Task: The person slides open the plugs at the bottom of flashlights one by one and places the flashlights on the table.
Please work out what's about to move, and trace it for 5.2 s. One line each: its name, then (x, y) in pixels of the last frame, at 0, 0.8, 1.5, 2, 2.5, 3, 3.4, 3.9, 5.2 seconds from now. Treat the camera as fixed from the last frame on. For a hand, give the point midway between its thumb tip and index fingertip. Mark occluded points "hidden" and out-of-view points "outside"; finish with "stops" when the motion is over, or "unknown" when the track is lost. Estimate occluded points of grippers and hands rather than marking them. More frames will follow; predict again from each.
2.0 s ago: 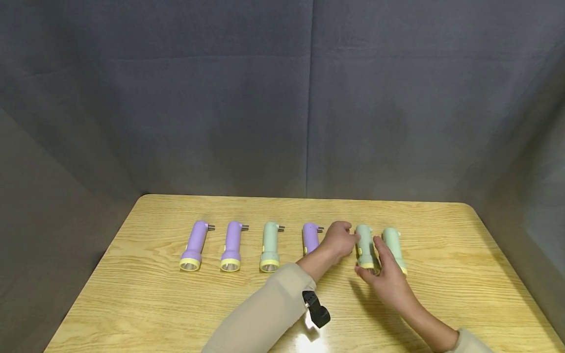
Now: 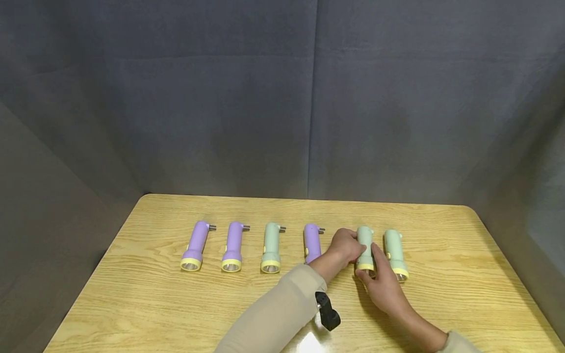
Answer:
green flashlight with yellow rim: (365, 247) (365, 248) (365, 248) (366, 246) (367, 241) (364, 241) (357, 240) (342, 241) (321, 243)
left hand: (360, 239) (359, 238) (359, 239) (360, 236) (361, 230) (357, 228) (350, 227) (335, 228) (316, 228)

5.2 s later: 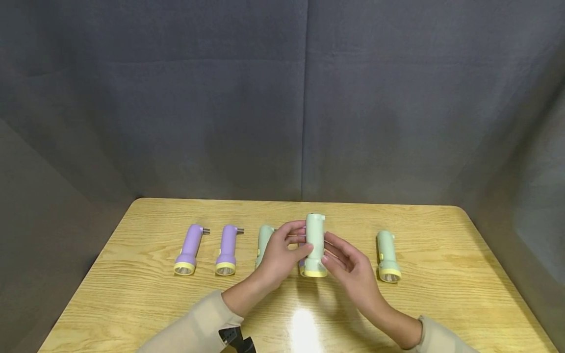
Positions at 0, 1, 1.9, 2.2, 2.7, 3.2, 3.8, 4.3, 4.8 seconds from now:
green flashlight with yellow rim: (314, 244) (317, 250) stops
left hand: (310, 229) (311, 238) (312, 242) (311, 240) (310, 235) stops
right hand: (323, 241) (324, 238) (320, 239) (318, 242) (318, 246) (318, 249) stops

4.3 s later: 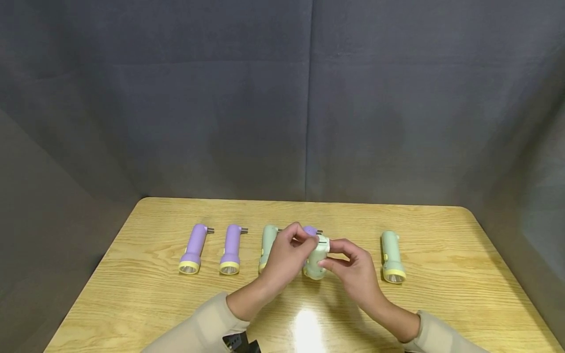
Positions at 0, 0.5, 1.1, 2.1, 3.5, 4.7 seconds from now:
left hand: (314, 238) (316, 236) (318, 236) (318, 230) (320, 234) (317, 221)
right hand: (319, 251) (319, 250) (320, 248) (323, 245) (325, 241) (325, 248)

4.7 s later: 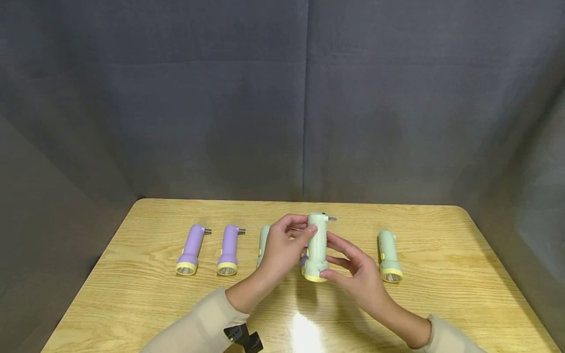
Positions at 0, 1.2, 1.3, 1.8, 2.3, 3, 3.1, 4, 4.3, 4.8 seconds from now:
green flashlight with yellow rim: (317, 246) (324, 240) (327, 239) (337, 237) (344, 243) (347, 247) stops
left hand: (314, 221) (318, 223) (320, 223) (329, 225) (336, 231) (339, 238) stops
right hand: (323, 248) (327, 248) (329, 246) (338, 243) (344, 248) (348, 252) stops

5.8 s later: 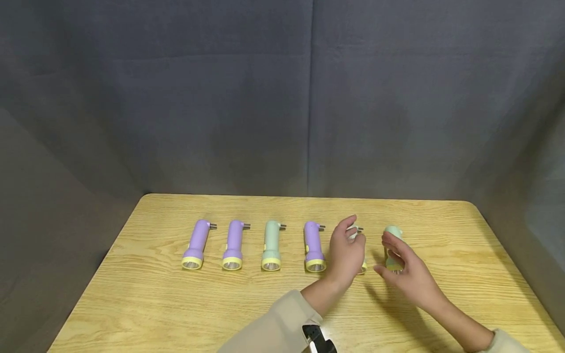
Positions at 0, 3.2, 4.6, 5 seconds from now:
green flashlight with yellow rim: (394, 249) (402, 244) (374, 244) (357, 246)
right hand: (374, 244) (398, 247) (370, 250) (354, 251)

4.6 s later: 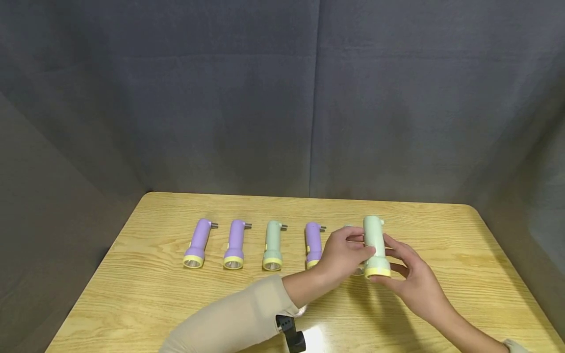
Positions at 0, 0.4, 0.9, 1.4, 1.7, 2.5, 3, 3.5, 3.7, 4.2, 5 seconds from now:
green flashlight with yellow rim: (375, 245) (358, 247) (342, 248) (334, 246) (332, 246) (330, 250) stops
left hand: (367, 237) (352, 238) (337, 239) (328, 237) (326, 236) (324, 242) (325, 246) (326, 248) (326, 248) (324, 243) (327, 233)
right hand: (371, 251) (355, 252) (341, 253) (333, 251) (337, 244) (336, 239) (334, 241) (333, 241) (332, 241) (332, 244) (331, 249)

